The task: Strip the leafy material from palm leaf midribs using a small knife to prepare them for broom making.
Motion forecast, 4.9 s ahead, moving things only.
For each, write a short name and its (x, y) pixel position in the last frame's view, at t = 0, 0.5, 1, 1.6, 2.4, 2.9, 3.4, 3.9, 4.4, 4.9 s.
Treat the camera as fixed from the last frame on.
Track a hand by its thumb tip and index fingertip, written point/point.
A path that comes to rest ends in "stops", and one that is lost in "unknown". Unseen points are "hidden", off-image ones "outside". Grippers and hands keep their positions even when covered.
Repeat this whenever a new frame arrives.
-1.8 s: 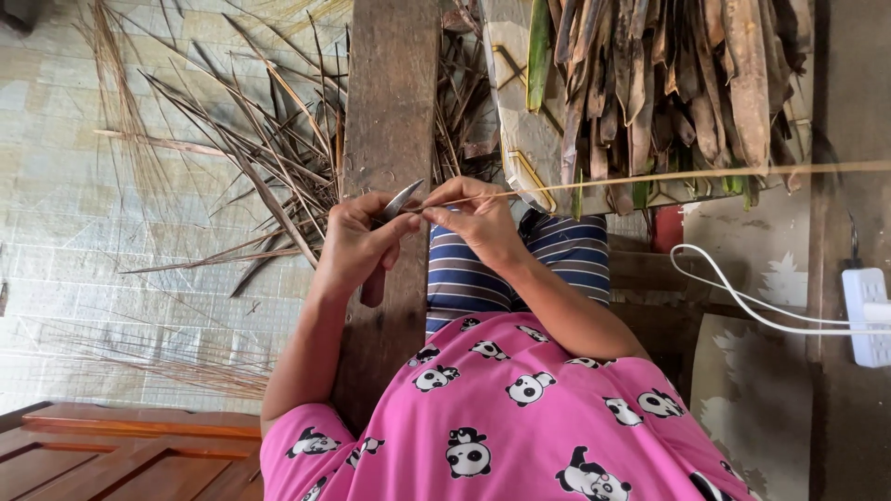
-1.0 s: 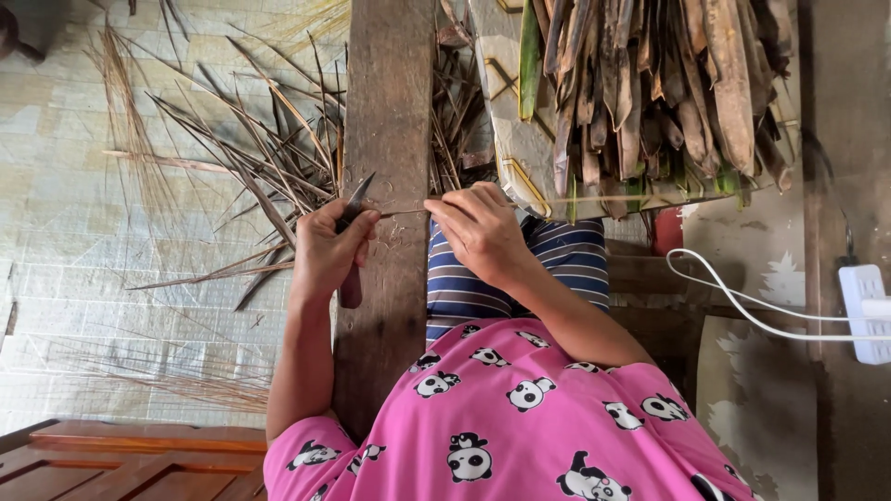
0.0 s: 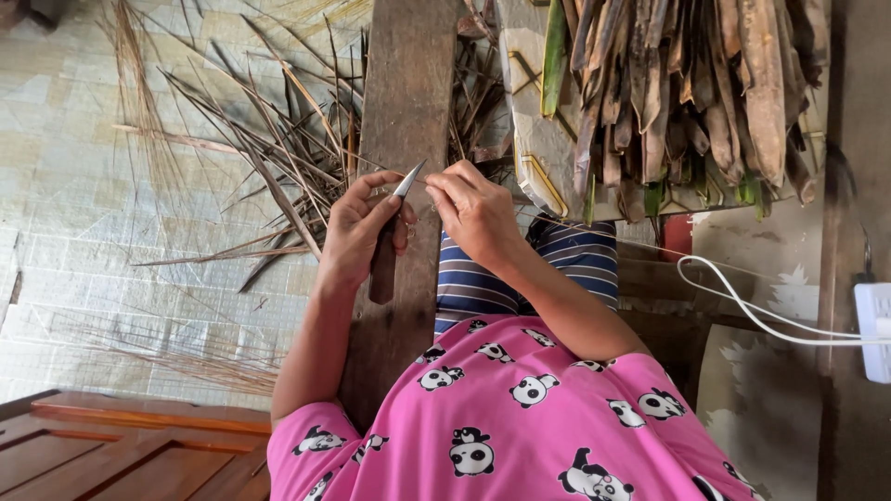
small knife with wooden handle: (387, 231) (372, 222) (336, 212) (353, 218) (384, 234) (309, 199) (388, 233) (320, 207) (363, 219) (387, 230)
left hand: (393, 199)/(396, 179) (374, 187)/(379, 177) (329, 177)/(330, 157) (350, 181)/(356, 168) (395, 197)/(402, 184) (297, 164)/(302, 143) (397, 196)/(406, 180) (310, 167)/(318, 143) (366, 179)/(372, 163) (398, 190)/(406, 174)
right hand: (430, 185)/(426, 184) (429, 186)/(424, 189) (450, 178)/(451, 184) (439, 186)/(436, 189) (433, 183)/(432, 189) (450, 186)/(449, 193) (436, 181)/(436, 187) (451, 179)/(448, 184) (439, 186)/(438, 192) (436, 180)/(435, 186)

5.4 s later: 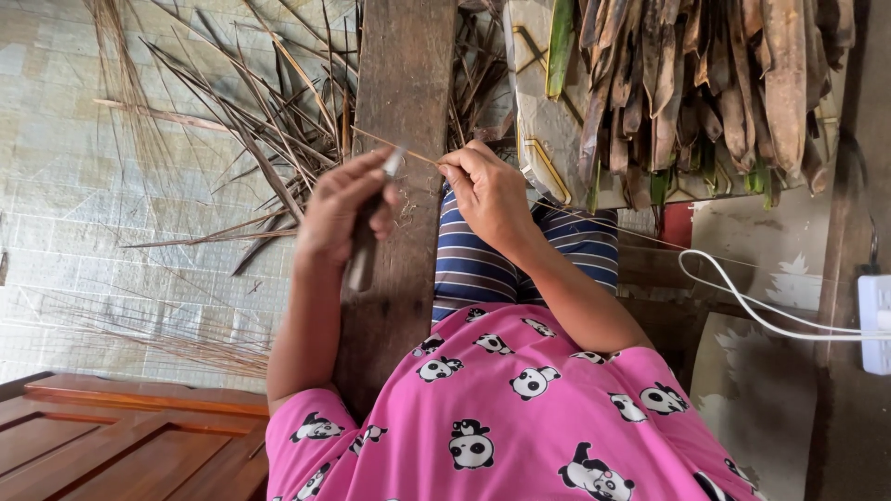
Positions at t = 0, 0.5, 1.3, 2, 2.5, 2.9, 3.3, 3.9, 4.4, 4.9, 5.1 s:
small knife with wooden handle: (370, 218) (327, 183) (351, 204) (374, 214) (331, 186) (378, 210) (333, 189) (297, 141) (277, 134) (383, 188) (331, 201)
thin palm midrib: (588, 220) (588, 222) (584, 225) (583, 226) (584, 227) (584, 224) (584, 225) (586, 219) (595, 215) (615, 210) (589, 191)
left hand: (376, 170)/(387, 150) (315, 146)/(322, 126) (352, 158)/(362, 135) (378, 168)/(386, 143) (319, 144)/(324, 116) (380, 169)/(387, 158) (333, 150)/(333, 128) (329, 145)/(303, 120) (306, 110)/(307, 109) (403, 197)/(403, 189) (360, 200)/(354, 197)
right hand: (444, 164)/(441, 170) (446, 169)/(444, 177) (446, 161)/(442, 167) (443, 159)/(442, 165) (446, 162)/(443, 171) (437, 167)/(436, 174) (444, 162)/(440, 168) (446, 160)/(443, 162) (447, 170)/(445, 171) (436, 196)/(438, 187) (436, 189)/(435, 190)

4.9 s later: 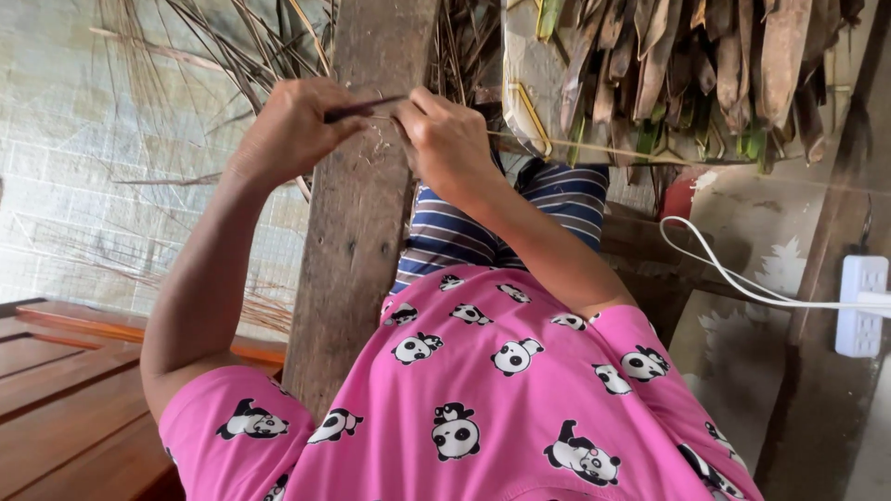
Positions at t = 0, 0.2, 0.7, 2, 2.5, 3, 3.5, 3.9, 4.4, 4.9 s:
small knife with wooden handle: (341, 111) (283, 123) (56, 316) (258, 355) (252, 315) (250, 300) (222, 188) (254, 108) (274, 122) (278, 112)
thin palm midrib: (599, 149) (572, 128) (57, 257) hidden hidden hidden hidden hidden hidden hidden
left hand: (364, 124)/(364, 115) (316, 125)/(309, 121) (64, 282)/(66, 283) (260, 324)/(260, 338) (253, 286)/(259, 292) (237, 270)/(250, 263) (208, 161)/(174, 131) (228, 72)/(244, 69) (219, 84)/(244, 65) (223, 90)/(252, 52)
right hand: (403, 126)/(404, 115) (402, 117)/(400, 118) (528, 10)/(530, 10) (281, 107)/(314, 35) outside/(268, 15) (291, 231)/(254, 192) (299, 99)/(298, 46) (302, 60)/(295, 3) (329, 95)/(331, 50) (286, 162)/(287, 108)

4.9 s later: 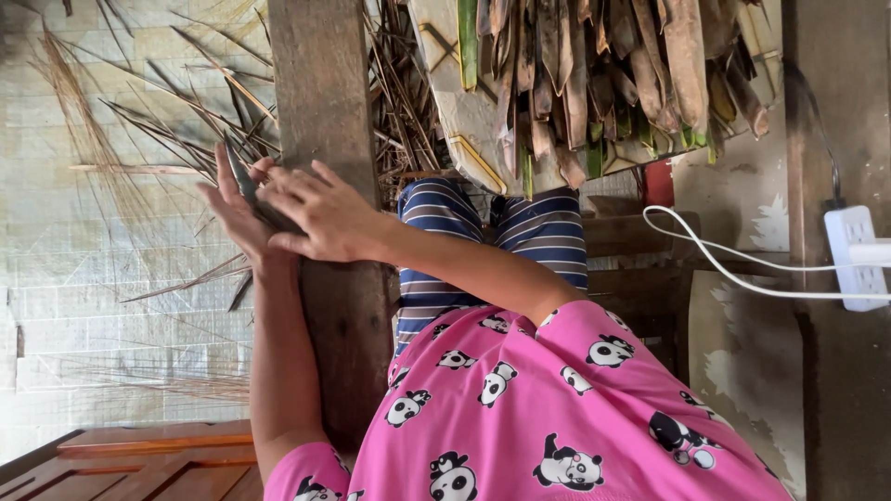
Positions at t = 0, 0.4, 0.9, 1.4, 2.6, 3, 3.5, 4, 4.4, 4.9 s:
small knife with wooden handle: (253, 195) (271, 199) (272, 197) (273, 194) (276, 198) stops
narrow dried palm leaf: hidden hidden hidden hidden hidden (669, 33) (614, 65) stops
left hand: (197, 191)/(217, 146) (253, 168)/(251, 151) (257, 166)/(263, 155) (262, 165)/(267, 152) (268, 169)/(271, 159) (263, 168)/(271, 157) (262, 169)/(269, 158) (265, 170)/(270, 159) (265, 171)/(272, 161) (257, 172)/(267, 161)
right hand: (269, 242)/(259, 191) (422, 113)/(399, 93) (435, 120)/(422, 114) (484, 1)/outside (696, 9)/(708, 18) (673, 60)/(696, 26) (701, 48)/(693, 31) (705, 19)/(710, 25) outside outside

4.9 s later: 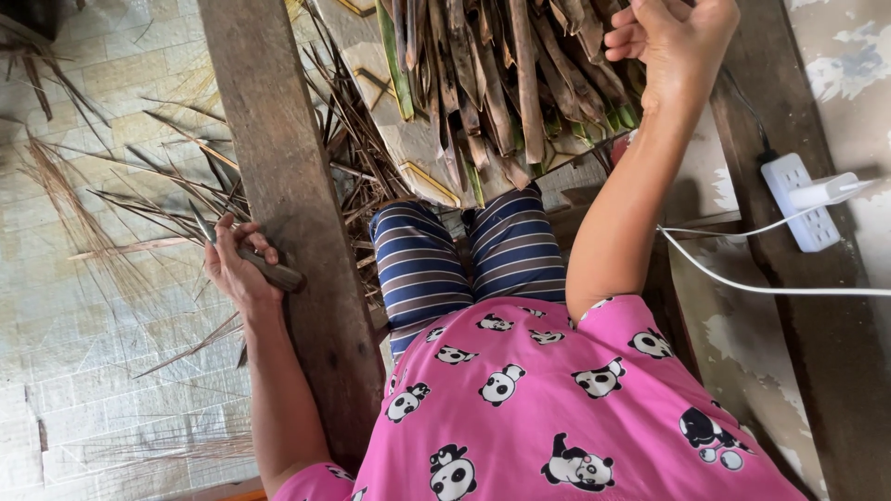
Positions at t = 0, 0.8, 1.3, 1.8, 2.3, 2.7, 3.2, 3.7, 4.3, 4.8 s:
small knife with wooden handle: (241, 252) (238, 251) (277, 251) (284, 254) (287, 260) (293, 260) (296, 260) (291, 256) (309, 255) (331, 258)
long dried palm leaf: (633, 14) (565, 38) (153, 155) (121, 182) (192, 198) (202, 174) (228, 158) (155, 188) (209, 154) (207, 157)
left hand: (216, 228)/(226, 216) (197, 233)/(221, 215) (257, 215)/(281, 211) (259, 213)/(265, 227) (264, 217)/(269, 230) (275, 213)/(279, 224) (284, 212)/(287, 219) (264, 211)/(269, 222) (296, 225)/(307, 220) (326, 236)/(340, 223)
right hand: outside (670, 107)/(721, 37) (336, 205)/(319, 167) (334, 230)/(331, 215) (339, 240)/(345, 250) (329, 255)/(338, 265) (343, 225)/(336, 222) (353, 209)/(350, 207) (358, 177)/(357, 173) (354, 185)/(351, 182)

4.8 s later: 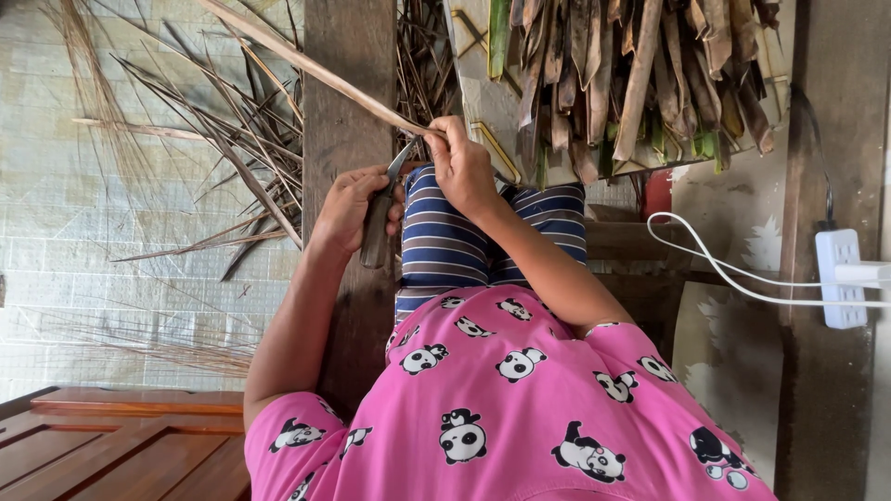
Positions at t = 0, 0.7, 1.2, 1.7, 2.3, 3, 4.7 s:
small knife with wooden handle: (381, 200) (350, 184) (362, 187) (378, 199) (382, 209) (321, 157) hidden
long dried palm leaf: (299, 58) (281, 82) (209, 85) (251, 79) (281, 79) (301, 95) (334, 98)
left hand: (384, 177)/(400, 169) (348, 158)/(357, 149) (357, 162)/(368, 171) (377, 170)/(390, 180) (386, 174)/(393, 160) (318, 130)/(325, 116) unknown
right hand: (431, 134)/(429, 130) (424, 205)/(419, 206) (423, 176)/(417, 160) (431, 197)/(427, 180) (442, 191)/(444, 187) (458, 213)/(463, 213) (531, 279)/(530, 291)

